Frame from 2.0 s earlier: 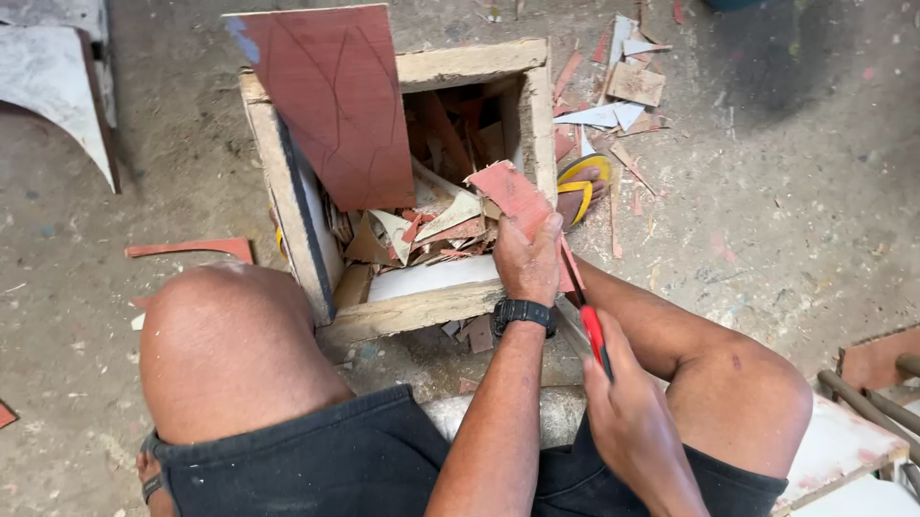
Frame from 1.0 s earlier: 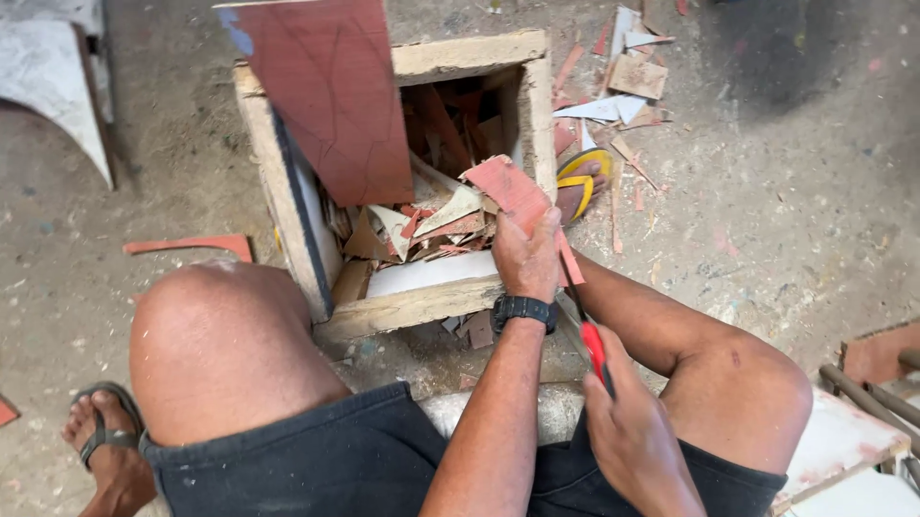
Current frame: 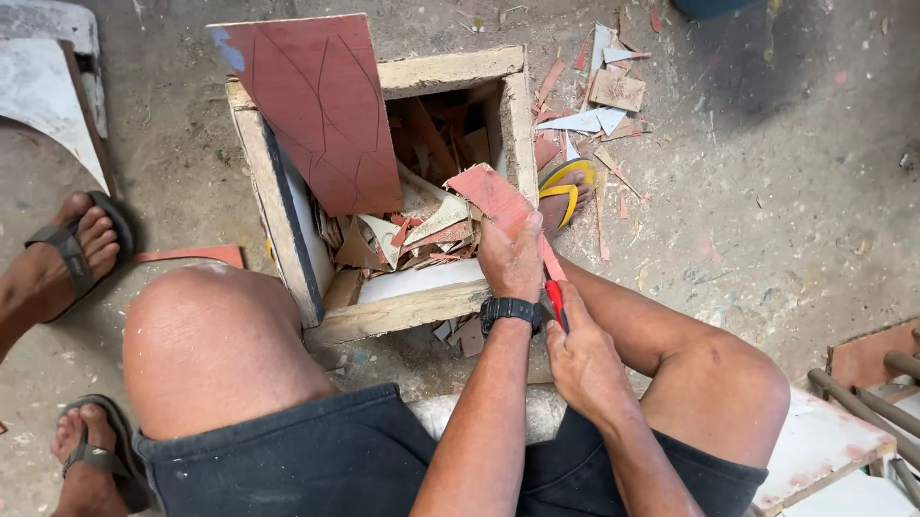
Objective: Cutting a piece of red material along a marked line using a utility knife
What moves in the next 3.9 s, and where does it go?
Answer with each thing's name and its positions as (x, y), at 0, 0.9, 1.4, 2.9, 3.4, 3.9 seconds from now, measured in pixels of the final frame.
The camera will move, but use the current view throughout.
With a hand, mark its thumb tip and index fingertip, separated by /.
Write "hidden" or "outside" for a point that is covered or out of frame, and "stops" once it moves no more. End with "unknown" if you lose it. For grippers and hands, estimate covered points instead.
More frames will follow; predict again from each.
small red plywood piece: (507, 207) (505, 208) (503, 208) (526, 237) (510, 265) (542, 293)
red-handled hand saw: (552, 286) (550, 274) (566, 317) (563, 332) (633, 313) (595, 318)
left hand: (533, 212)/(502, 215) (532, 212)/(510, 214) (531, 211)/(511, 211) (554, 267)/(534, 263) (531, 260)/(520, 251) (574, 320)/(553, 286)
right hand: (554, 324)/(559, 280) (551, 307)/(554, 265) (569, 364)/(577, 314) (558, 379)/(565, 327) (604, 352)/(629, 305) (577, 358)/(577, 336)

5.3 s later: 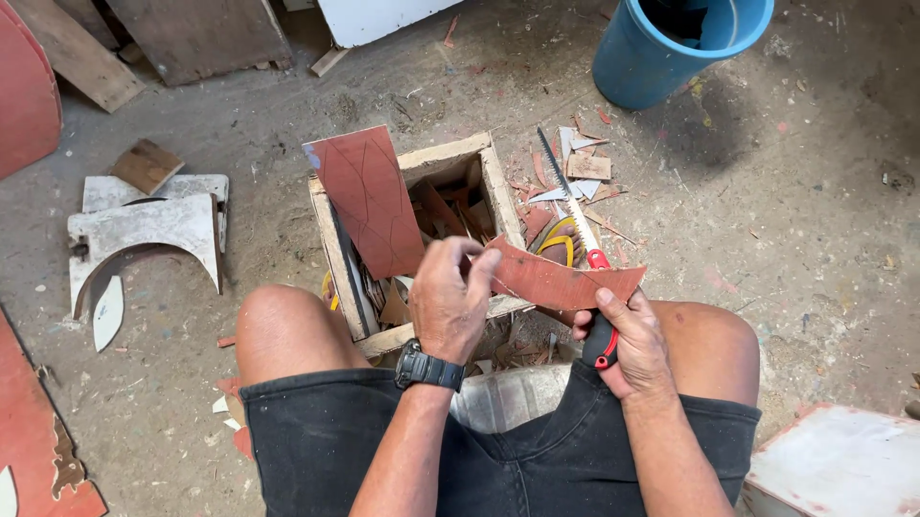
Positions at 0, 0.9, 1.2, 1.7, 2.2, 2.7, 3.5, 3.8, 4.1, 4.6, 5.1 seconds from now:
small red plywood piece: (558, 284) (507, 248) (507, 249) (505, 246) (506, 247) (509, 245) (506, 246) (505, 242) (507, 242) (512, 249) (503, 239)
red-handled hand saw: (595, 254) (583, 262) (559, 271) (545, 280) (550, 283) (542, 271) (546, 242) (551, 284) (550, 284) (539, 266) (548, 265)
left hand: (493, 245)/(480, 249) (517, 264)/(508, 271) (516, 260)/(510, 264) (524, 259)/(513, 260) (525, 259)/(516, 264) (525, 260)/(516, 262) (523, 257)/(516, 259) (523, 256)/(511, 268) (524, 256)/(515, 264) (524, 263)/(515, 266) (523, 251)/(509, 263)
right hand: (597, 290)/(602, 283) (581, 300)/(595, 273) (567, 304)/(567, 278) (550, 310)/(557, 284) (557, 314)/(559, 286) (541, 293)/(546, 268) (540, 270)/(552, 253) (557, 315)/(559, 287) (557, 317)/(559, 287) (542, 287)/(545, 264) (554, 293)/(557, 270)

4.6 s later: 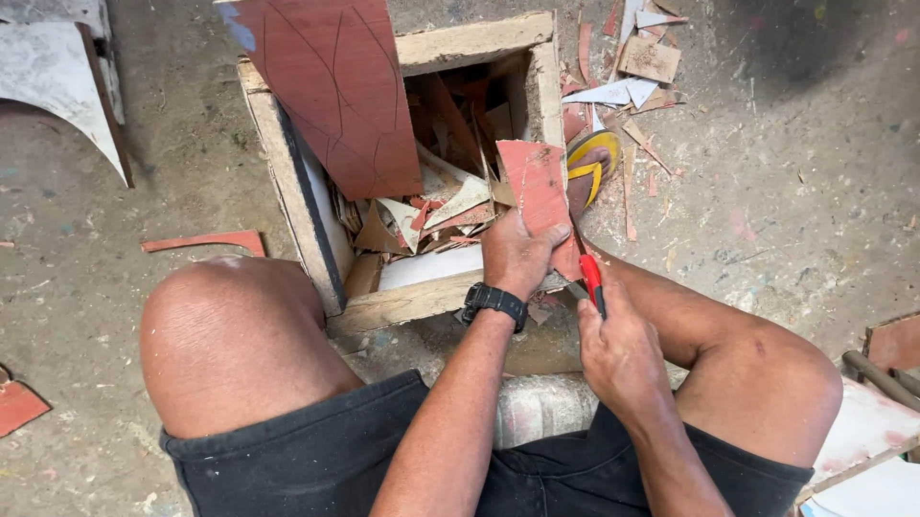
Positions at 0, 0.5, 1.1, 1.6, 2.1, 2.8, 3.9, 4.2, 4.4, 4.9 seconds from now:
red-handled hand saw: (586, 260) (605, 271) (599, 288) (633, 280) (604, 308) (583, 256) (575, 232) (584, 245) (599, 282) (595, 280)
right hand: (589, 297)/(593, 253) (609, 321)/(613, 275) (600, 339)/(605, 288) (622, 330)/(640, 282) (604, 362)/(611, 310) (581, 294)/(590, 255) (573, 265)/(580, 232) (577, 284)/(587, 246) (598, 333)/(602, 284) (588, 325)/(597, 277)

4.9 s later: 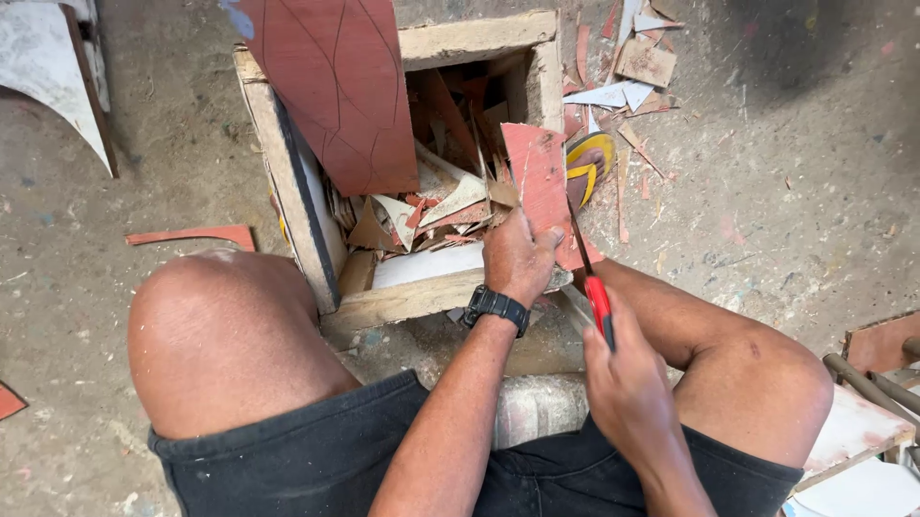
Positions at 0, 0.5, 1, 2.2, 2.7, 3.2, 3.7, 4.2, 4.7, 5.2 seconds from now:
red-handled hand saw: (592, 280) (580, 255) (580, 254) (605, 314) (594, 294) (583, 267) (576, 248) (576, 247) (583, 238) (600, 302)
right hand: (585, 325)/(594, 278) (572, 283)/(580, 243) (570, 283)/(585, 241) (606, 369)/(607, 316) (597, 340)/(590, 293) (579, 305)/(587, 266) (574, 287)/(582, 248) (574, 281)/(583, 246) (583, 278)/(589, 239) (598, 358)/(602, 303)

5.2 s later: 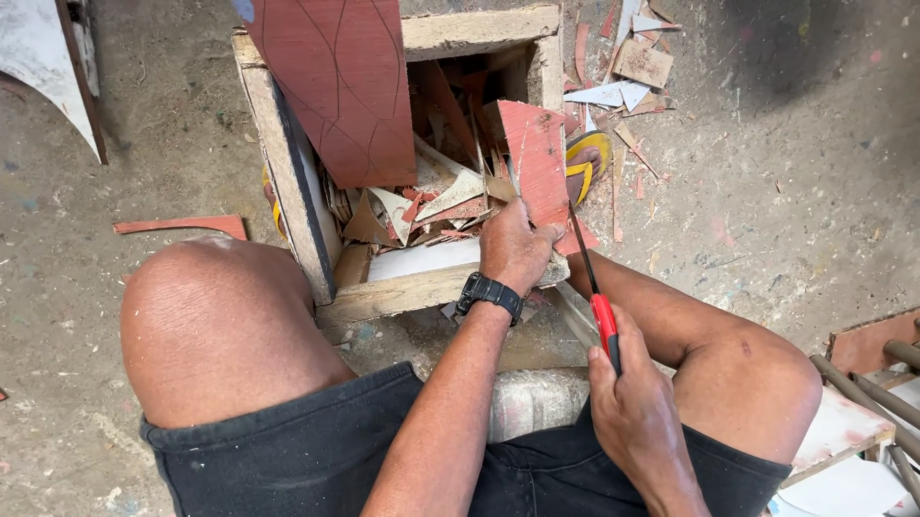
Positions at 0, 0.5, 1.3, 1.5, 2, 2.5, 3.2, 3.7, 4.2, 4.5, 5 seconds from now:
red-handled hand saw: (599, 297) (608, 289) (594, 294) (577, 253) (577, 240) (608, 248) (597, 284) (589, 284) (573, 247) (600, 251) (584, 275)
left hand: (559, 229)/(532, 230) (559, 228)/(531, 233) (556, 228)/(534, 227) (554, 226)/(536, 220) (562, 226)/(540, 224) (555, 227)/(538, 222) (558, 215)/(533, 217) stops
right hand: (597, 352)/(602, 298) (607, 343)/(612, 293) (594, 341)/(594, 296) (580, 286)/(580, 248) (576, 278)/(580, 245) (603, 296)/(614, 257) (595, 336)/(599, 285) (590, 330)/(590, 283) (573, 282)/(571, 246) (592, 289)/(596, 256) (583, 322)/(585, 277)

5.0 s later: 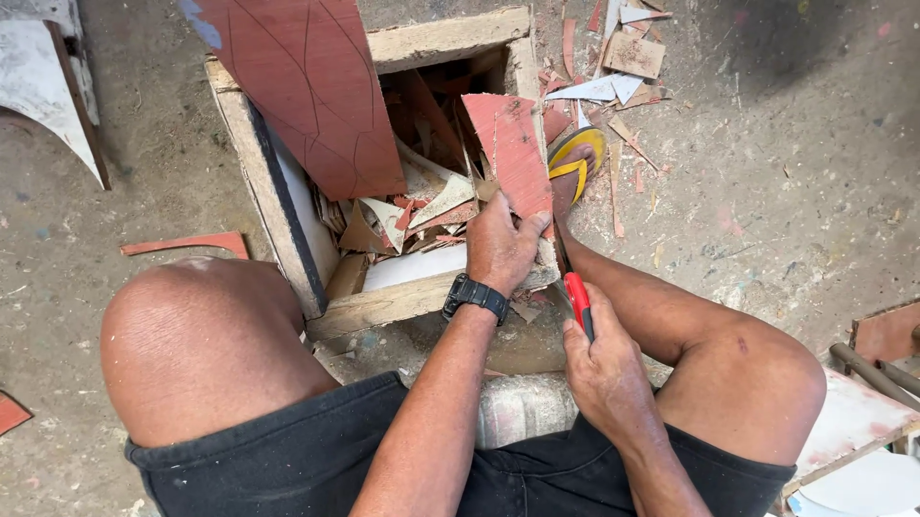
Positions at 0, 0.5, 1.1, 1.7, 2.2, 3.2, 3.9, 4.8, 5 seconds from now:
small red plywood piece: (515, 161) (517, 161) (539, 188) (534, 193) (535, 217) (546, 236) (540, 228) (539, 246) (536, 247)
red-handled hand saw: (571, 276) (575, 260) (604, 245) (581, 237) (600, 232) (628, 237) (642, 230) (591, 261) (582, 270)
left hand: (542, 216)/(523, 213) (542, 217)/(524, 211) (556, 262)/(538, 244) (547, 208)/(515, 185) (536, 229)/(523, 219) (556, 215)/(548, 229) (544, 230)/(528, 225) (537, 200)/(520, 206) (536, 201)/(516, 205)
right hand: (571, 324)/(572, 278) (569, 303)/(575, 270) (590, 287)/(600, 258) (572, 277)/(585, 244) (585, 271)/(598, 237) (613, 287)/(630, 245) (626, 283)/(648, 244) (591, 314)/(608, 267) (582, 321)/(597, 274)

